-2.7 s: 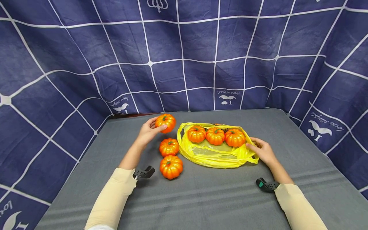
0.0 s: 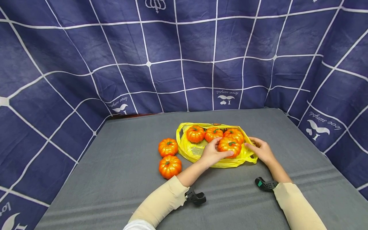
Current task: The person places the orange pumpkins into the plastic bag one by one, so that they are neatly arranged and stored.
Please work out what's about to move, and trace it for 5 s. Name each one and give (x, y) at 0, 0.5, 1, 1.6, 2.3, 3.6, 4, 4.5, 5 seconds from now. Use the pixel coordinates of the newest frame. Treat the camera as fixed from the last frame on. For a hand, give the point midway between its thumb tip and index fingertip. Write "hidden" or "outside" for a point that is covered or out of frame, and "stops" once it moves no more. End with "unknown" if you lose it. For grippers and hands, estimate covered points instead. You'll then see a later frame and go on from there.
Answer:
left hand: (227, 146) (233, 150) (233, 151) (233, 152) (230, 149) (197, 140) (172, 134) (161, 144) (161, 147)

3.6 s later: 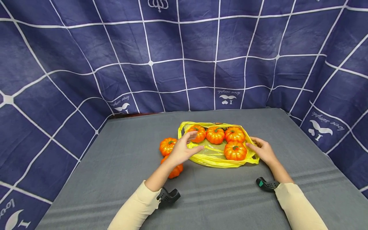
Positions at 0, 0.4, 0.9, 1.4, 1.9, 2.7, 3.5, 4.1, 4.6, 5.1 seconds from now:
small orange pumpkin: (168, 146) (168, 146) (168, 146) (170, 146) (170, 146) (167, 144) (176, 134) (191, 136) (206, 141) (213, 144)
left hand: (199, 140) (174, 134) (162, 143) (162, 146) (163, 147) (160, 144) (169, 134) (184, 135) (200, 140) (208, 143)

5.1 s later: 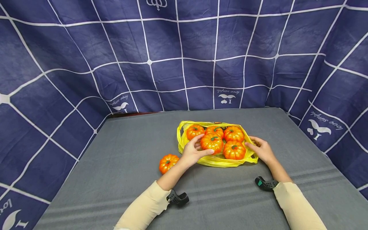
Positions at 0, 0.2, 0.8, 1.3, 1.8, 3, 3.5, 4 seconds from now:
small orange pumpkin: (212, 144) (213, 146) (213, 147) (213, 150) stops
left hand: (207, 143) (208, 144) (209, 147) (209, 150) (209, 149) (209, 144) (199, 141) (181, 147)

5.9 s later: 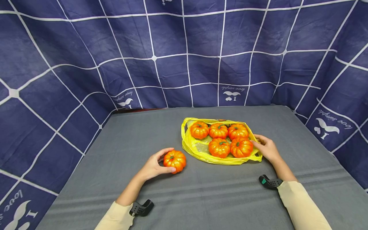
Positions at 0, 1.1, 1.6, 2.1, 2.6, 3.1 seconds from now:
small orange pumpkin: (175, 161) (193, 138) (198, 138) (199, 140) (199, 142) (199, 144)
left hand: (171, 161) (190, 137) (197, 136) (197, 139) (197, 142) (198, 144)

